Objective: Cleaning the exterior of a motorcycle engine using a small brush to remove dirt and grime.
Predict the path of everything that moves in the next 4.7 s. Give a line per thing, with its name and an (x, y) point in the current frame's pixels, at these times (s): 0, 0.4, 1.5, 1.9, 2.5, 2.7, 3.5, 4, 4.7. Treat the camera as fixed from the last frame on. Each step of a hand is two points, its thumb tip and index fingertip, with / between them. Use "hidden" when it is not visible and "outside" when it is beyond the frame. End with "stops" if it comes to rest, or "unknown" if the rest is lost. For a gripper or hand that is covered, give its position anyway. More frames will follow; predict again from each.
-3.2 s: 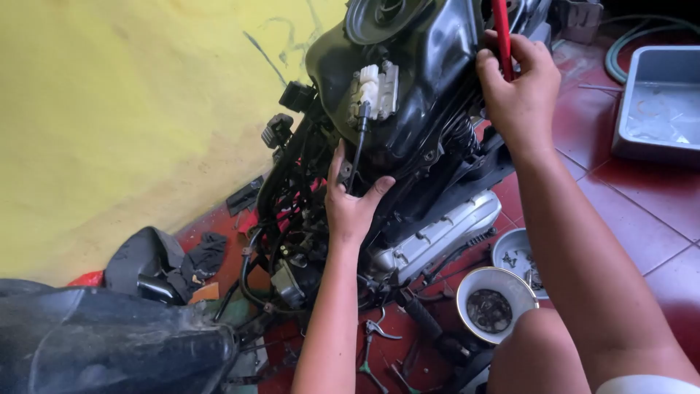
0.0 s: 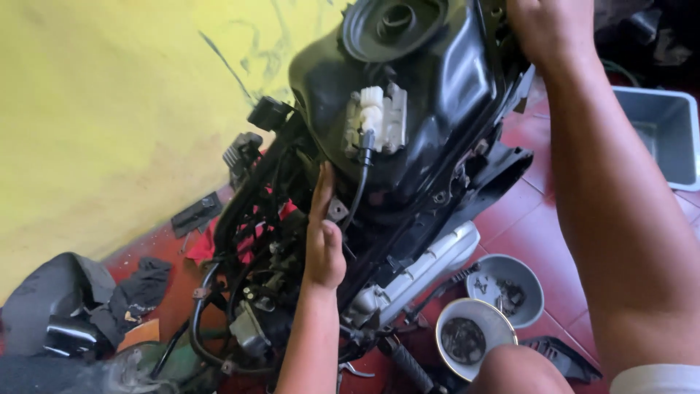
red-handled paint brush: hidden hidden hidden hidden hidden (519, 192) (396, 336) (366, 334) outside
left hand: (326, 230)/(330, 168) (327, 218)/(331, 159) (332, 211)/(326, 153) (349, 210)/(327, 154) (284, 244)/(290, 193) (290, 261)/(285, 233) outside/(274, 359) outside/(254, 381) outside/(244, 387)

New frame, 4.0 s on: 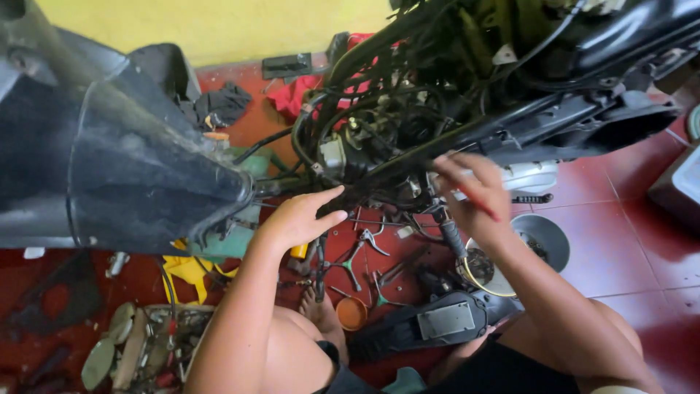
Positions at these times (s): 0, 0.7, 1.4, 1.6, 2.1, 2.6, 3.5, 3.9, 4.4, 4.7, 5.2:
red-handled paint brush: (462, 186) (384, 245) (388, 240) (378, 254) (408, 209) (452, 190) (409, 211) (351, 131) (383, 88) (388, 82) (382, 78)
left hand: (343, 214)/(343, 189) (331, 213)/(333, 191) (320, 216)/(320, 193) (320, 216)/(319, 192) (316, 217)/(317, 194) (310, 218)/(312, 195) (389, 228)/(392, 201) (369, 135)/(362, 128) (395, 93)/(383, 99) (398, 83)/(388, 91) (398, 83)/(381, 90)
right hand: (436, 191)/(429, 171) (377, 244)/(369, 238) (377, 237)/(366, 226) (368, 246)/(358, 239) (392, 211)/(383, 198) (437, 180)/(424, 174) (399, 216)/(397, 183) (438, 223)/(432, 207) (420, 227)/(422, 231) (421, 227)/(416, 221) (421, 219)/(415, 212)

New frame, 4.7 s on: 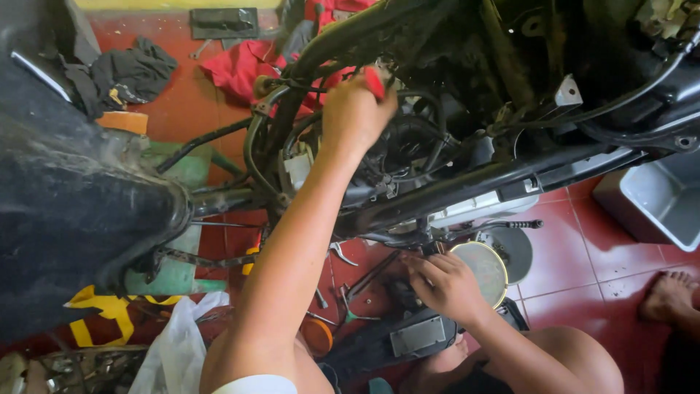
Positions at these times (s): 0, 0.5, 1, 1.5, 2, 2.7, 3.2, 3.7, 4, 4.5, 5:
red-handled paint brush: (377, 88) (371, 85) (293, 9) (329, 60) (319, 69) (327, 85) (331, 85) (326, 93) (319, 86) (315, 73) (323, 81)
left hand: (389, 89)/(378, 100) (392, 93)/(370, 101) outside/(305, 9) (349, 64)/(334, 75) (337, 69)/(323, 78) (345, 89)/(332, 91) (349, 92)/(337, 92) (342, 97)/(328, 99) (335, 88)/(322, 91) (330, 72)/(313, 77) (342, 76)/(329, 83)
right hand: (412, 268)/(406, 261) (418, 271)/(410, 260) (412, 132)/(409, 124) (403, 139)/(405, 127) (422, 135)/(417, 132) (410, 136)/(406, 123) (410, 137)/(405, 124) (420, 127)/(411, 130) (409, 132)/(400, 116) (414, 129)/(410, 130) (406, 130)/(395, 119)

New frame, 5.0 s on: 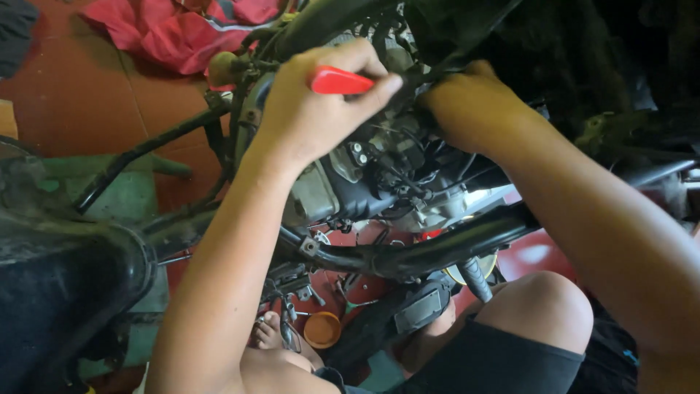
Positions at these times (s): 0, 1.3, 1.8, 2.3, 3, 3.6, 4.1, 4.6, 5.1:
red-handled paint brush: (364, 84) (352, 77) (346, 73) (359, 74) (355, 89) (353, 79) (350, 82) (350, 91) (311, 87)
left hand: (396, 78)/(374, 88) (369, 58)/(352, 74) (368, 55)/(345, 67) (371, 58)/(353, 70) (377, 70)/(355, 84) (376, 74)/(360, 75) (371, 72)/(357, 75) (375, 73)/(364, 76) (340, 68)/(328, 75)
right hand: (439, 126)/(419, 109) (442, 131)/(429, 111) (438, 130)/(439, 111) (447, 119)/(435, 112) (438, 126)/(434, 113) (426, 127)/(429, 103) (432, 120)/(435, 105) (421, 122)/(431, 117) (474, 259)/(482, 211)

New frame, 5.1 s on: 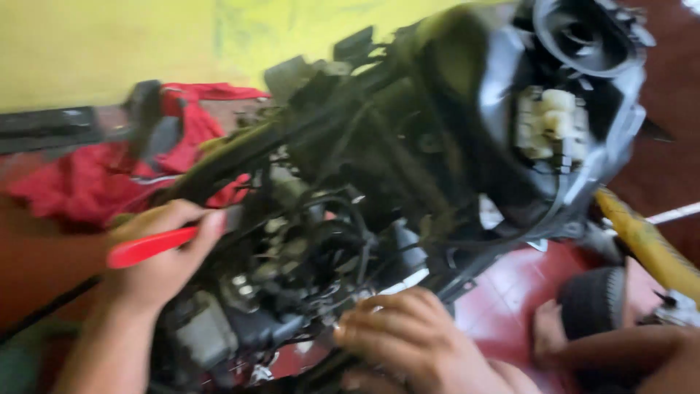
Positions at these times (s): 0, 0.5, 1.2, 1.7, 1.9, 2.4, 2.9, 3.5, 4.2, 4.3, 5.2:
red-handled paint brush: (191, 234) (168, 225) (172, 204) (269, 220) (268, 218) (268, 218) (268, 215) (275, 222) (269, 219) (264, 217) (307, 290)
left hand: (217, 214)/(209, 221) (185, 200)/(175, 220) (186, 187)/(182, 201) (291, 227)/(267, 229) (293, 221)/(267, 232) (296, 215)/(275, 228) (295, 210)/(275, 225) (299, 226)/(283, 222) (295, 221)/(280, 215) (291, 218)/(277, 215) (327, 294)/(320, 269)
right hand: (347, 377)/(342, 325) outside/(432, 342) (329, 230)/(324, 231) (333, 239)/(343, 227) (331, 239)/(340, 226) (328, 246)/(333, 229) (318, 247)/(325, 228) (319, 246)/(331, 226) (319, 243)/(331, 231) (319, 244)/(331, 230) outside

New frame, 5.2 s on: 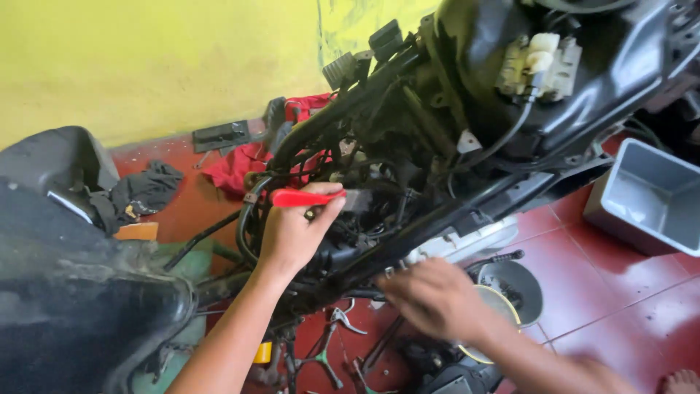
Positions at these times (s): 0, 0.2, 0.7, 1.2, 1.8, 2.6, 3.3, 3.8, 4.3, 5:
red-handled paint brush: (330, 199) (340, 204) (383, 188) (403, 182) (464, 212) (495, 269) (535, 187) (469, 235) (402, 251) (494, 295)
left hand: (341, 201)/(342, 190) (359, 211)/(359, 197) (397, 189)/(397, 174) (423, 176)/(420, 166) (475, 215)/(474, 198) (454, 287)/(466, 246) (324, 323)/(324, 294) (335, 338)/(338, 302) (307, 338)/(308, 298) (325, 350)/(327, 308)
right hand: (388, 292)/(381, 280) (406, 316)/(396, 294) (394, 286)/(393, 280) (402, 285)/(396, 282) (435, 296)/(422, 284) (488, 272)/(483, 240) (508, 187)/(500, 184) (456, 230)/(466, 226) (402, 258)/(417, 257) (468, 275)/(473, 263)

